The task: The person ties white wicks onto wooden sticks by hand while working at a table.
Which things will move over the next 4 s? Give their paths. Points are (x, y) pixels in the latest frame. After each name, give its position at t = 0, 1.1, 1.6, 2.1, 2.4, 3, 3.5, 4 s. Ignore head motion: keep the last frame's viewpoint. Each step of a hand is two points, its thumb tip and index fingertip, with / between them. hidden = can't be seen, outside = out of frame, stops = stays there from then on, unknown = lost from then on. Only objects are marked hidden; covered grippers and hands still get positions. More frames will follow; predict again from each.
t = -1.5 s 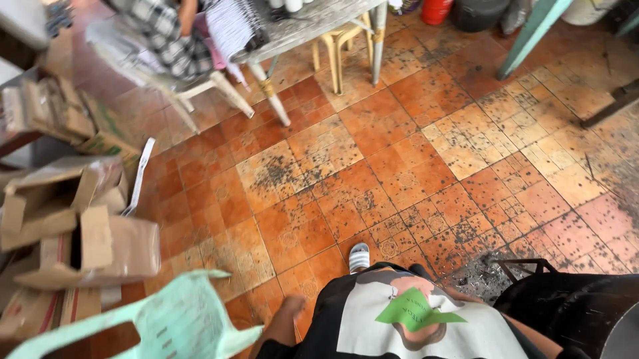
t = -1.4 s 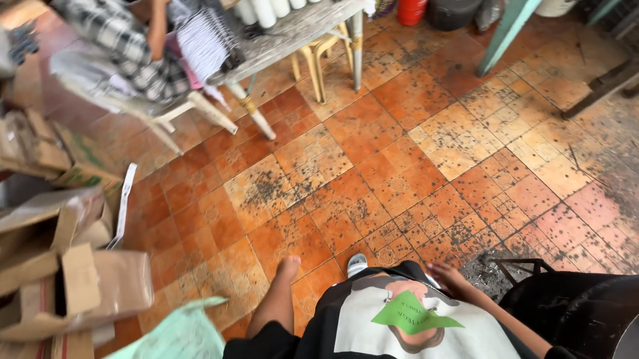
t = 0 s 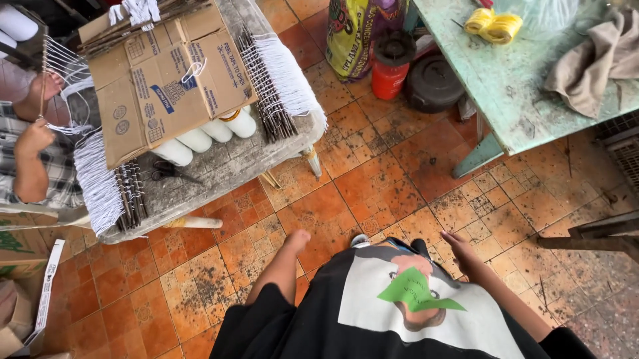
left hand: (312, 237)/(314, 241) (323, 83)/(322, 84) (295, 62)/(294, 65) (309, 102)/(307, 105) (323, 78)/(322, 83) (333, 63)/(330, 69) (327, 56)/(324, 65) outside
right hand: (435, 228)/(442, 231) (343, 17)/(343, 18) outside outside (196, 2)/(191, 3) outside outside outside

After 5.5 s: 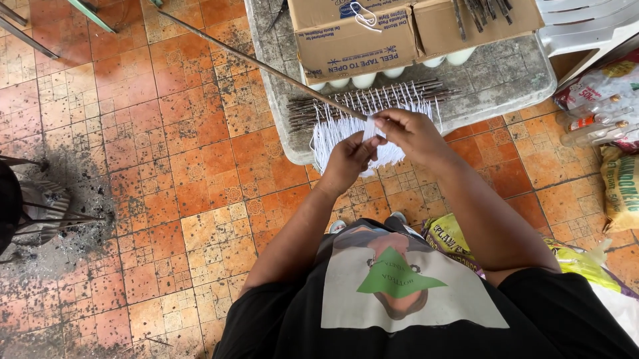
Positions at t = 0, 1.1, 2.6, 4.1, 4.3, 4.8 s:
wooden stick with white wicks: (285, 78) (323, 63) (258, 94) (269, 113) (275, 115) (285, 97)
left hand: (376, 140)/(380, 149) (354, 139)/(355, 140) (330, 137)/(334, 140) (230, 110)/(232, 118) (194, 103)/(196, 109) (246, 132)/(250, 130)
right hand: (379, 124)/(372, 126) (369, 137)/(371, 141) (357, 150)/(360, 154) (354, 152)/(358, 156) (360, 159)/(360, 156) (376, 143)/(376, 142)

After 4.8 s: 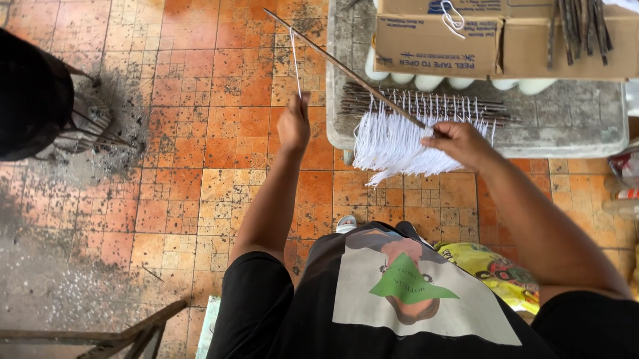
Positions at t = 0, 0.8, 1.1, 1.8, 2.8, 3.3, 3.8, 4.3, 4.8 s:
wooden stick with white wicks: (351, 74) (378, 37) (377, 56) (391, 56) (403, 30) (383, 43) (378, 56) (388, 36) (384, 31)
left hand: (303, 97)/(305, 97) (437, 115)/(439, 109) (383, 68)/(387, 72) (338, 44)/(340, 46) (453, 110)/(453, 100) (353, 39)/(358, 42) (327, 45)/(331, 49) (354, 152)/(356, 154) (430, 115)/(428, 112)
right hand: (426, 144)/(426, 144) (447, 109)/(459, 116) (452, 119)/(455, 120) (463, 125)/(466, 125) (457, 102)/(467, 109) (455, 117)/(458, 120) (452, 127)/(452, 128) (451, 118)/(453, 116) (437, 112)/(441, 114)

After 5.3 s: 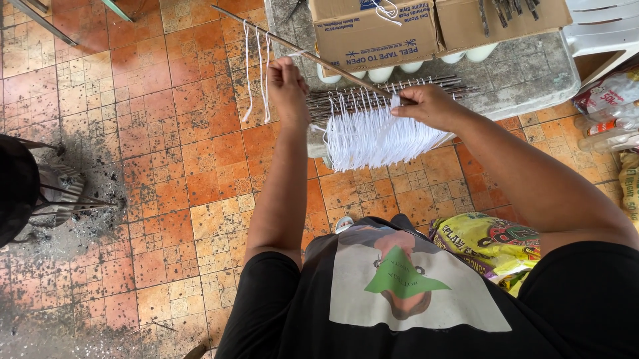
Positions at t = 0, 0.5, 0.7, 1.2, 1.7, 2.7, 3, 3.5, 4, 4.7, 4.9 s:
wooden stick with white wicks: (312, 56) (310, 62) (316, 50) (322, 40) (312, 49) (317, 60) (319, 46) (320, 42) (315, 44) (303, 53) (308, 60)
left hand: (290, 60)/(296, 66) (277, 76)/(281, 79) (292, 128)/(297, 131) (385, 112)/(381, 104) (355, 88)/(362, 91) (302, 139)/(302, 132) (337, 150)/(337, 149) (387, 111)/(389, 106) (384, 109)/(383, 111) (347, 90)/(352, 92) (306, 71)/(312, 73)
right hand: (393, 114)/(398, 114) (398, 118)/(399, 118) (400, 110)/(405, 109) (393, 100)/(396, 103) (396, 109)/(402, 111) (404, 117)/(406, 116) (402, 106)/(403, 106) (396, 106)/(403, 108) (389, 104)/(393, 106) (387, 111)/(393, 111) (391, 116)/(396, 114)

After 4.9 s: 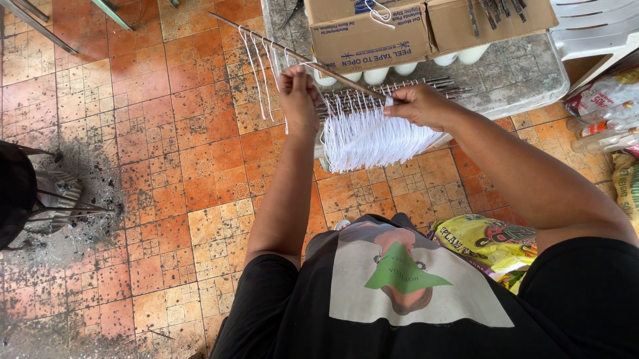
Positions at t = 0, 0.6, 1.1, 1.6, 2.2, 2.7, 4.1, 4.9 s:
wooden stick with white wicks: (304, 59) (314, 68) (311, 50) (311, 59) (319, 38) (313, 41) (313, 46) (311, 32)
left hand: (302, 70)/(308, 72) (302, 108)/(307, 111) (352, 140)/(351, 144) (324, 78)/(332, 80) (319, 144)/(323, 145) (383, 109)/(384, 102) (357, 130)/(359, 132) (367, 93)/(369, 95)
right hand: (385, 113)/(390, 112) (394, 119)/(399, 119) (388, 109)/(392, 111) (390, 112)/(394, 113) (400, 104)/(403, 106) (390, 100)/(391, 103) (390, 112)/(391, 104) (389, 97)/(392, 102)

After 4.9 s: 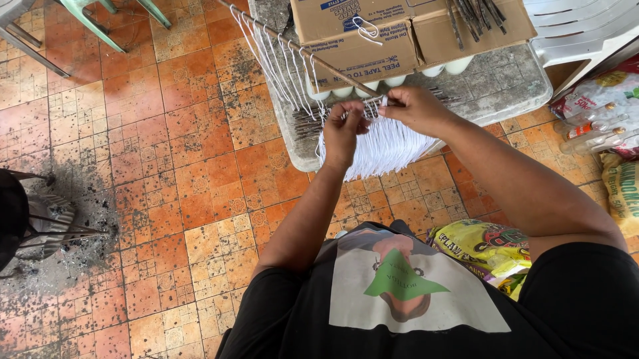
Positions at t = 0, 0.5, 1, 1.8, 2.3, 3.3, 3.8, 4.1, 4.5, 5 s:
wooden stick with white wicks: (304, 51) (299, 53) (310, 43) (303, 52) (295, 60) (314, 39) (322, 38) (325, 35) (323, 39) (315, 45)
left hand: (360, 106)/(362, 108) (309, 94)/(317, 96) (320, 161)/(323, 163) (357, 106)/(360, 106) (315, 92)/(319, 94) (386, 123)/(376, 115) (374, 117)/(378, 118) (379, 118)/(380, 121) (373, 112)/(374, 115) (329, 93)/(334, 98)

